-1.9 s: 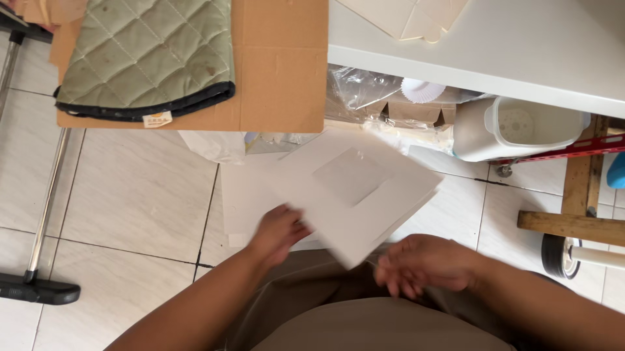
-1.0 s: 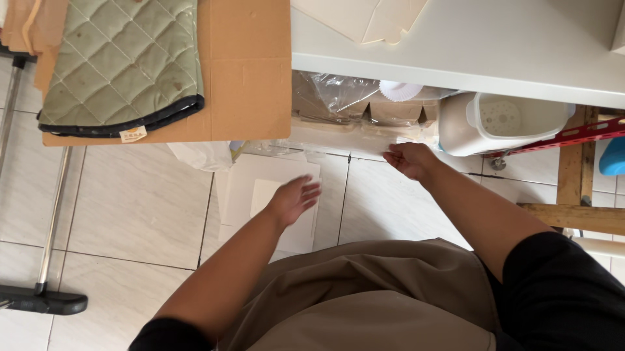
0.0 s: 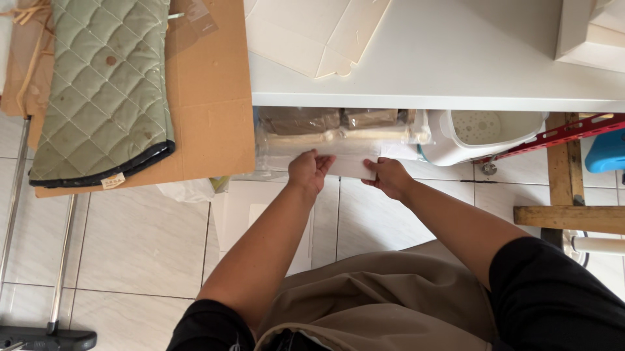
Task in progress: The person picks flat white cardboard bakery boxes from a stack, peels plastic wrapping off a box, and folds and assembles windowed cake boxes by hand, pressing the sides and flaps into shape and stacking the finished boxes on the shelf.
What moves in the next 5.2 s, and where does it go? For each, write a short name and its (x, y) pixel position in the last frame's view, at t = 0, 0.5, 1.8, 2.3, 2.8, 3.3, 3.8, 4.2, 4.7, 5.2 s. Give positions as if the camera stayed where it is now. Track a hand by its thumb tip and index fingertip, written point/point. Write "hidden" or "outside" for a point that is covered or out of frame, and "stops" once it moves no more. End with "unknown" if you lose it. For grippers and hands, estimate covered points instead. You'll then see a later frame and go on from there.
plastic-wrapped pack of flat white boxes: (342, 164) (334, 217) (256, 297) (280, 297) (274, 286) (273, 281) (273, 277) (272, 278) (290, 265) (326, 251)
left hand: (317, 140)/(323, 140) (324, 137)/(325, 142) (276, 258)/(273, 262) (290, 253)/(282, 263) (274, 235)/(265, 251) (275, 236)/(264, 246) (281, 233)/(265, 249) (284, 230)/(265, 239) (258, 235)/(259, 219) (236, 209)/(241, 204)
right hand: (355, 150)/(353, 154) (361, 252)/(358, 244) (322, 238)/(285, 234) (321, 240)/(320, 228) (319, 251)/(305, 220) (312, 245)/(299, 216) (312, 258)/(327, 235) (325, 277)/(343, 247) (348, 193)/(358, 201) (376, 167)/(383, 177)

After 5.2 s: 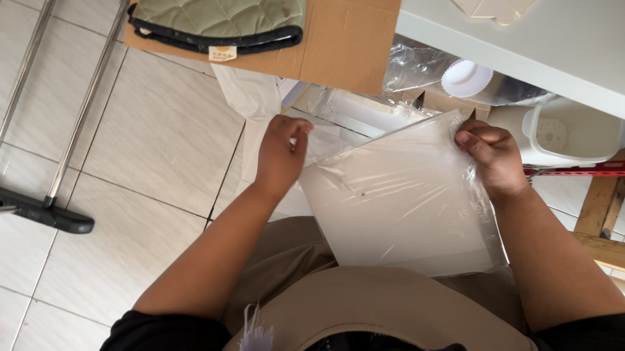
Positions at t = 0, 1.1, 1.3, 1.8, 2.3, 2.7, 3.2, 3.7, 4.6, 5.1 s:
plastic-wrapped pack of flat white boxes: (402, 200) (368, 172) (401, 168) (389, 183) (378, 197) (374, 207) (376, 215) (379, 190) (378, 189) (379, 201)
left hand: (301, 136)/(306, 131) (356, 163)/(354, 155) (370, 189)/(372, 172) (367, 193)/(372, 175) (387, 199)/(390, 185) (377, 199)/(388, 183) (375, 205)/(383, 202) (363, 203)/(337, 199) (345, 172)/(344, 157) (352, 181)/(355, 177)
right hand: (462, 136)/(463, 148) (417, 155)/(440, 136) (418, 171)/(461, 148) (417, 178)/(411, 166) (403, 186)/(401, 185) (395, 177)/(397, 177) (375, 197)/(377, 199) (377, 192)/(377, 175) (384, 174)/(391, 171) (366, 191)/(359, 177)

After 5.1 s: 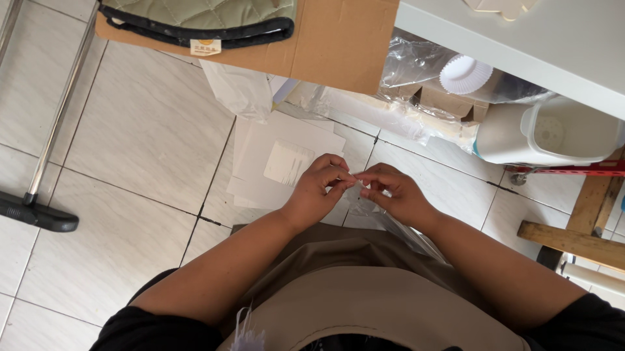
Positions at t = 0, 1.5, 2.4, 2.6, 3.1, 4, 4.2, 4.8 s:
plastic-wrapped pack of flat white boxes: (376, 207) (361, 198) (396, 222) (403, 231) (410, 205) (383, 189) (382, 206) (399, 207)
left hand: (348, 185)/(351, 182) (349, 209)/(367, 210) (362, 195)/(361, 210) (362, 191)/(361, 207) (297, 135)/(306, 136) (395, 214)/(405, 190) (390, 229)/(391, 224) (372, 233)/(376, 233)
right hand: (363, 196)/(356, 181) (376, 225)/(382, 209) (413, 209)/(418, 215) (391, 231)/(424, 213) (489, 216)/(519, 217) (400, 221)/(399, 209) (393, 235)/(403, 221) (443, 149)/(452, 180)

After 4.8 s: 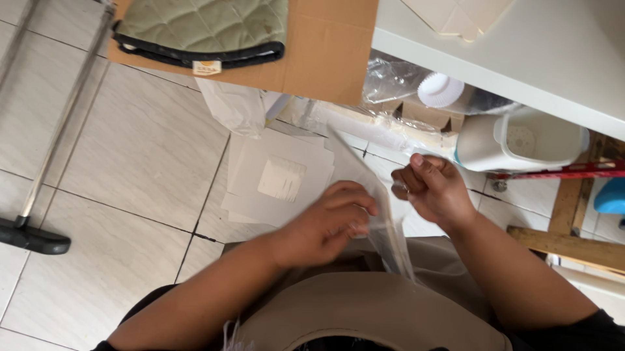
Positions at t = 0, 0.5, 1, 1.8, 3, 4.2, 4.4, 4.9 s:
plastic-wrapped pack of flat white boxes: (381, 205) (362, 200) (351, 192) (340, 190) (333, 197) (297, 190) (301, 197) (353, 214)
left hand: (359, 231)/(361, 229) (369, 211)/(345, 183) (352, 195)/(343, 156) (321, 176)/(315, 156) (317, 189)/(323, 175) (231, 136)/(234, 133) (246, 148)/(237, 139) (341, 226)/(338, 208)
right hand: (419, 154)/(430, 182) (364, 186)/(375, 193) (355, 193)/(361, 197) (371, 204)/(343, 184) (349, 207)/(375, 141) (347, 252)/(352, 226) (354, 250)/(352, 236) (353, 232)/(378, 216)

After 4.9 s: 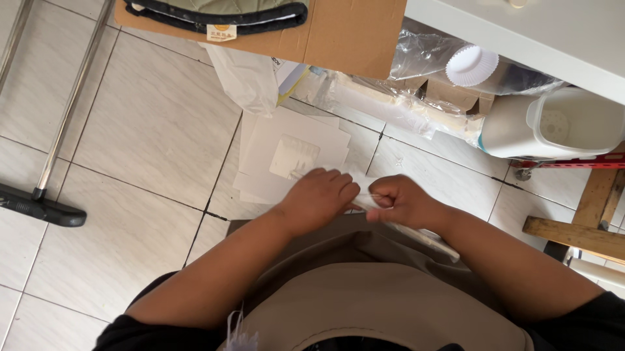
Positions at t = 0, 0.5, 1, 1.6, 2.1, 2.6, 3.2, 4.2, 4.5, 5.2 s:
plastic-wrapped pack of flat white boxes: (369, 200) (374, 173) (409, 180) outside outside outside outside outside outside outside
left hand: (357, 212)/(355, 193) (322, 173)/(306, 163) (325, 182)/(314, 168) (583, 125)/(585, 76) (463, 83)/(472, 39) (480, 99)/(488, 37) (474, 64)/(459, 25) (491, 44)/outside (547, 68)/(571, 25) (508, 74)/(535, 31)
right hand: (369, 218)/(396, 202) (504, 148)/(498, 163) (469, 175)/(475, 147) outside (504, 86)/(525, 45) (525, 71)/(537, 37) (546, 48)/(552, 28) (560, 74)/outside (569, 52)/(608, 27) outside/(618, 78)

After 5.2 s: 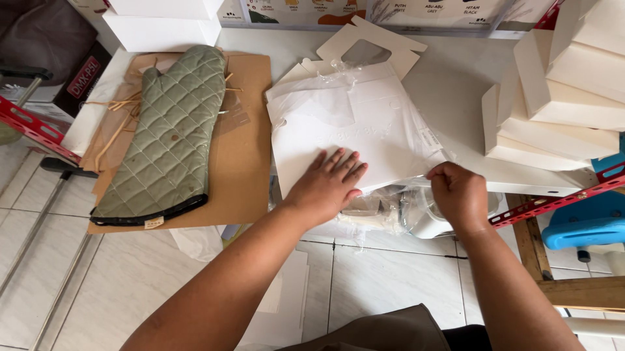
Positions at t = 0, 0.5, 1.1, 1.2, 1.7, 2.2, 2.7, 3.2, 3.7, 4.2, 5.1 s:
plastic-wrapped pack of flat white boxes: (356, 125) (356, 123) (363, 122) (363, 124) (367, 126) (386, 158) (392, 170) (368, 133) (368, 132) (370, 125) (356, 108)
flat white windowed box: hidden hidden (330, 152) (328, 148) (336, 144) (360, 119) (308, 138) (182, 287) (236, 286) (238, 218) (69, 229)
left hand: (359, 192)/(363, 164) (364, 187)/(359, 170) (399, 189)/(398, 151) (399, 188)/(400, 150) (402, 186)/(403, 153) (399, 145)/(386, 152) (200, 198)/(189, 195) (75, 271)/(70, 253) (306, 215)/(304, 187) (341, 184)/(340, 174) (205, 186)/(215, 167)
right hand: (438, 175)/(431, 175) (443, 178)/(436, 160) (435, 167)/(443, 176) (444, 172)/(452, 183) (458, 176)/(467, 193) (460, 177)/(474, 193) (433, 182)/(446, 170) (395, 191)/(394, 164) (398, 180)/(393, 164) (386, 181)/(382, 167) (393, 202)/(389, 159)

